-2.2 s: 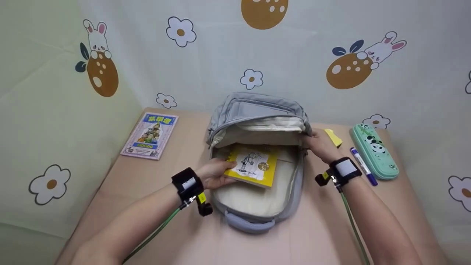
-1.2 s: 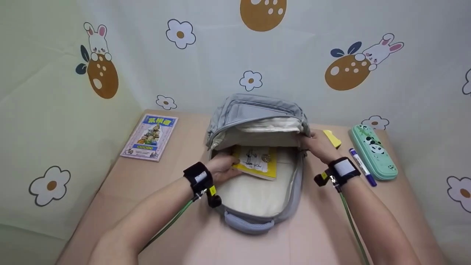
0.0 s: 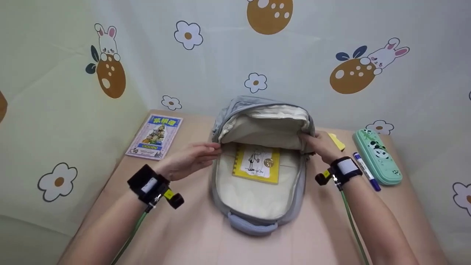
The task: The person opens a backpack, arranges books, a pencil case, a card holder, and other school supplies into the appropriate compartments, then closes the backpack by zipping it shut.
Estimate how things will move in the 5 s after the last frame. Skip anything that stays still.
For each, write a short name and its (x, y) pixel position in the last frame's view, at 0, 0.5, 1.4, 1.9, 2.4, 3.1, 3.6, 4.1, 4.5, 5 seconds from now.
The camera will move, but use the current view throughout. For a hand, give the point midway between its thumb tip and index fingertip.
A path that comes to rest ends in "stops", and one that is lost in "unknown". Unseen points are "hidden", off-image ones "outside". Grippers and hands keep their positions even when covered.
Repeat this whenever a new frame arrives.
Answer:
pink illustrated book: (155, 136) (155, 136) (155, 136) (170, 144) (176, 150) (176, 150) (176, 149) (176, 147) (172, 128) (207, 119)
left hand: (213, 151) (169, 141) (162, 151) (179, 160) (175, 166) (164, 163) (159, 164) (155, 158) (152, 139) (183, 131)

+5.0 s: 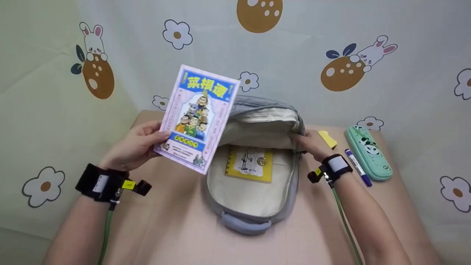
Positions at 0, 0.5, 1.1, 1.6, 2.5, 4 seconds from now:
pink illustrated book: (197, 119) (258, 184) (245, 181) (247, 167) (250, 157) hidden
left hand: (173, 131) (228, 179) (224, 183) (227, 171) (229, 162) (223, 173)
right hand: (292, 142) (289, 142) (289, 142) (290, 141) (290, 142) (289, 157)

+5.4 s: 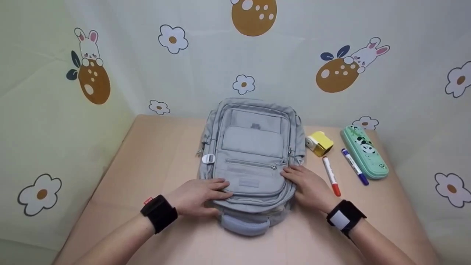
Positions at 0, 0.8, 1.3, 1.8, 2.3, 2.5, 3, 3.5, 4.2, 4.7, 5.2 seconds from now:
left hand: (222, 205) (223, 202) (224, 204) (199, 156) (199, 155) (198, 155) (200, 156) (201, 156) (202, 159) (200, 157) (198, 166)
right hand: (284, 182) (279, 187) (279, 186) (279, 186) (275, 182) (263, 174) (229, 162) (211, 160) stops

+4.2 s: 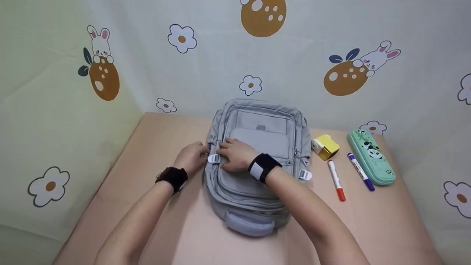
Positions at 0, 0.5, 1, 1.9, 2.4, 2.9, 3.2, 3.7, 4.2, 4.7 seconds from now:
left hand: (206, 158) (205, 156) (203, 165) (200, 169) (199, 171) (197, 180) (198, 182) (198, 183) (198, 191) (209, 205)
right hand: (216, 160) (217, 159) (217, 159) (209, 177) (215, 177) (213, 179) (221, 187) (250, 216) stops

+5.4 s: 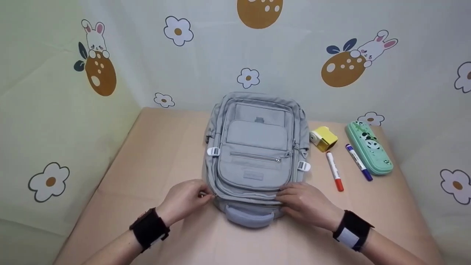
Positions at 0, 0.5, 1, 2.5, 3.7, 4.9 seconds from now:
left hand: (209, 199) (209, 201) (210, 203) (228, 211) (256, 215) (228, 201)
right hand: (275, 208) (276, 207) (278, 207) (292, 195) stops

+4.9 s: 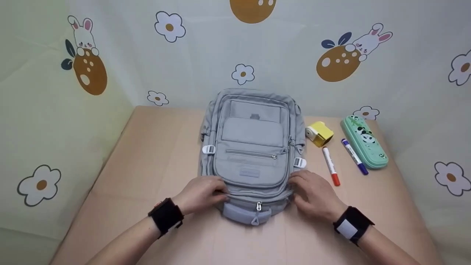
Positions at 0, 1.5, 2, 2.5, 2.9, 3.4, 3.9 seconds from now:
left hand: (225, 199) (223, 202) (233, 202) (262, 206) (260, 205) (260, 208) (259, 209)
right hand: (287, 191) (282, 203) (287, 202) (286, 200) (285, 200) (292, 193) (299, 189)

